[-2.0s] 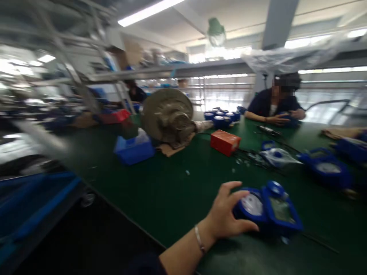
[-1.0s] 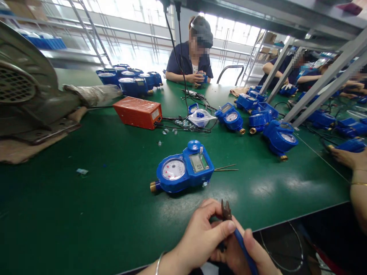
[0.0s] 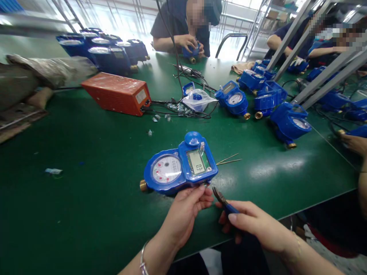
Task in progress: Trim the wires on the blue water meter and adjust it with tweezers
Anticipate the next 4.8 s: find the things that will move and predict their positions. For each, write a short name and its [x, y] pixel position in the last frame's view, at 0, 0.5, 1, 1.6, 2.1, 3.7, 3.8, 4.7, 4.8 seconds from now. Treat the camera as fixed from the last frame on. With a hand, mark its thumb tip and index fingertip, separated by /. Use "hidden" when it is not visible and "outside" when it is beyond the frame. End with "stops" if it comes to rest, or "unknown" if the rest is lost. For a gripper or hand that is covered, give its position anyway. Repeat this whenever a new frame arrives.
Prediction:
blue water meter: [181, 167] [180, 168] [180, 167] [180, 167] [180, 168] [178, 174] [178, 173] [178, 167] [175, 171]
blue-handled cutting pliers: [227, 206] [222, 201] [222, 201] [222, 197] [222, 202] [226, 171] [225, 170] [220, 183] [213, 201]
small clear wired seal: [205, 186] hidden hidden [206, 195] [206, 196] [141, 127] hidden hidden hidden
left hand: [208, 186]/[211, 192] [208, 188]/[209, 198] [205, 188]/[209, 204] [203, 187]/[208, 204] [203, 189]/[208, 205] [145, 128]/[144, 138] [146, 104]/[148, 116] [168, 156]/[160, 148] [167, 154]/[164, 148]
right hand: [228, 218]/[215, 214] [222, 214]/[212, 212] [226, 215]/[215, 212] [227, 210]/[218, 209] [227, 217]/[225, 217] [214, 177]/[215, 166] [214, 177]/[215, 167] [209, 192]/[204, 186] [206, 208]/[199, 199]

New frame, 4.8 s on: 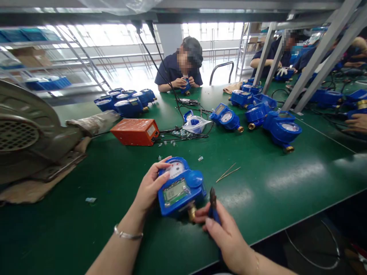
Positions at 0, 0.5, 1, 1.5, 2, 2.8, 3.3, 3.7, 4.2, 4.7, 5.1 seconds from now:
blue water meter: [179, 186] [178, 189] [180, 188] [180, 188] [180, 188] [185, 188] [187, 190] [191, 193] stops
blue-handled cutting pliers: [214, 209] [212, 245] [227, 211] [227, 226] [228, 216] [225, 226] [223, 227] [224, 232] [225, 240] [218, 239] [221, 246]
small clear wired seal: hidden [205, 213] [204, 205] [204, 218] [201, 217] [200, 220] [199, 223] [197, 227] [197, 231] [192, 229] [187, 234]
left hand: [172, 173]/[171, 169] [173, 173]/[176, 169] [190, 260]/[188, 247] [206, 229]/[211, 222] [200, 223]/[203, 217] [204, 227]/[203, 220] [196, 228]/[198, 235] [194, 230]/[197, 238] [192, 233]/[197, 236] [187, 232]/[193, 237] [183, 234]/[191, 235]
right hand: [208, 215]/[203, 210] [211, 247]/[201, 246] [218, 215]/[215, 205] [217, 238]/[212, 218] [221, 230]/[212, 216] [221, 238]/[210, 226] [220, 240]/[218, 243] [222, 247]/[219, 247] [224, 250]/[222, 251] [211, 251]/[216, 256] [212, 261]/[218, 261]

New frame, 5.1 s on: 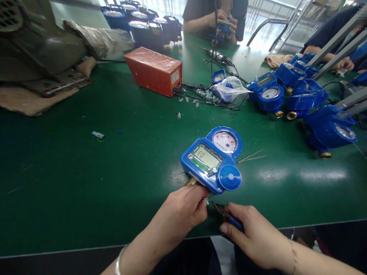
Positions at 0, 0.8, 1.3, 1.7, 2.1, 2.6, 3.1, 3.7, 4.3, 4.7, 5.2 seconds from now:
blue water meter: [213, 160] [209, 163] [205, 160] [205, 160] [203, 154] [203, 144] [216, 152] [228, 169] [233, 172] stops
blue-handled cutting pliers: [229, 218] [257, 179] [263, 176] [252, 174] [267, 161] stops
gold metal tweezers: [252, 157] [252, 157] [252, 157] [252, 157] [252, 157] [257, 160] [280, 169] outside [303, 201] [286, 198] [279, 204]
small clear wired seal: [206, 202] [149, 175] hidden hidden hidden hidden hidden hidden hidden hidden hidden
left hand: [200, 200]/[208, 203] [153, 161]/[155, 168] [197, 90]/[189, 86] [218, 200]/[184, 145] [220, 176]/[194, 147] [204, 163]/[192, 129] [209, 168]/[204, 120] [229, 181]/[220, 136] [231, 195]/[217, 145] [234, 198]/[216, 146] [237, 199]/[217, 148]
right hand: [223, 231]/[229, 231] [238, 179]/[236, 165] [250, 175]/[250, 165] [245, 176]/[249, 166] [239, 185]/[235, 173] [258, 172]/[249, 167] [275, 171]/[271, 167] [330, 186]/[333, 186] [254, 194]/[257, 191] [251, 194]/[249, 192] [246, 196]/[241, 199]

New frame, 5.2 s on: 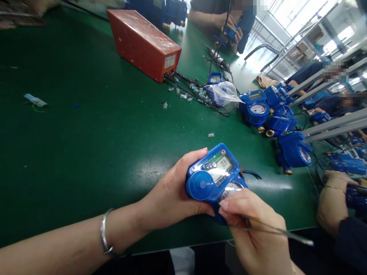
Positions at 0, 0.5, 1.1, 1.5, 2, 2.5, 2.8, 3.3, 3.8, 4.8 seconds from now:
blue water meter: [215, 181] [214, 181] [215, 178] [215, 177] [216, 178] [216, 182] [226, 170] [233, 168] [231, 172] [232, 171]
gold metal tweezers: [270, 228] [251, 197] [257, 194] [261, 198] [292, 205] [287, 267] [294, 197] [307, 183] [275, 267] [252, 232]
left hand: [215, 214]/[205, 154] [220, 216]/[201, 153] [215, 205]/[216, 200] [206, 203]/[222, 209] [209, 194]/[226, 210] [186, 154]/[184, 159] [197, 173]/[193, 177] [208, 205]/[208, 204] [217, 191]/[222, 193] [220, 181]/[220, 196]
right hand: [228, 212]/[223, 216] [230, 203]/[223, 205] [229, 199]/[229, 201] [232, 200]/[233, 201] [261, 198]/[264, 194] [265, 235]/[265, 232] [281, 183]/[277, 181] [294, 173]/[284, 172] [247, 233]/[253, 233] [230, 209]/[230, 206]

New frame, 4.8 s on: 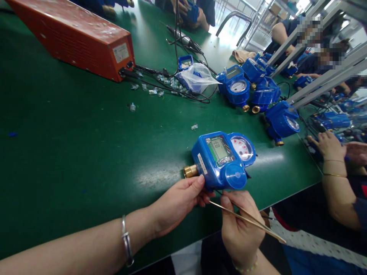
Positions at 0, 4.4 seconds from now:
gold metal tweezers: [248, 218] [239, 215]
left hand: [208, 176]/[213, 190] [213, 193]/[208, 197]
right hand: [224, 200]/[223, 198] [220, 203]/[213, 201]

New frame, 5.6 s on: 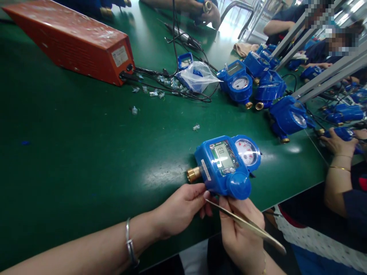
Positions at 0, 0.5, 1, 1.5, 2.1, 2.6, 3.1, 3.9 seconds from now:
blue water meter: [226, 164] [225, 162] [225, 161] [225, 162] [225, 155] [205, 177] [187, 174] [190, 177]
gold metal tweezers: [247, 224] [239, 203] [247, 225] [247, 213] [284, 143] [272, 205] [254, 271] [241, 202]
left hand: [218, 193]/[215, 207] [218, 193]/[214, 206] [217, 194]/[215, 207] [216, 195]/[216, 205] [224, 197]/[218, 201] [185, 159]/[172, 180] [182, 121]/[185, 129] [200, 216]/[201, 212]
right hand: [222, 206]/[216, 207] [223, 199]/[217, 203] [226, 204]/[217, 199] [227, 204]/[218, 202] [271, 142]/[265, 144] [252, 198]/[240, 199] [219, 261]/[208, 259] [206, 206]/[202, 211]

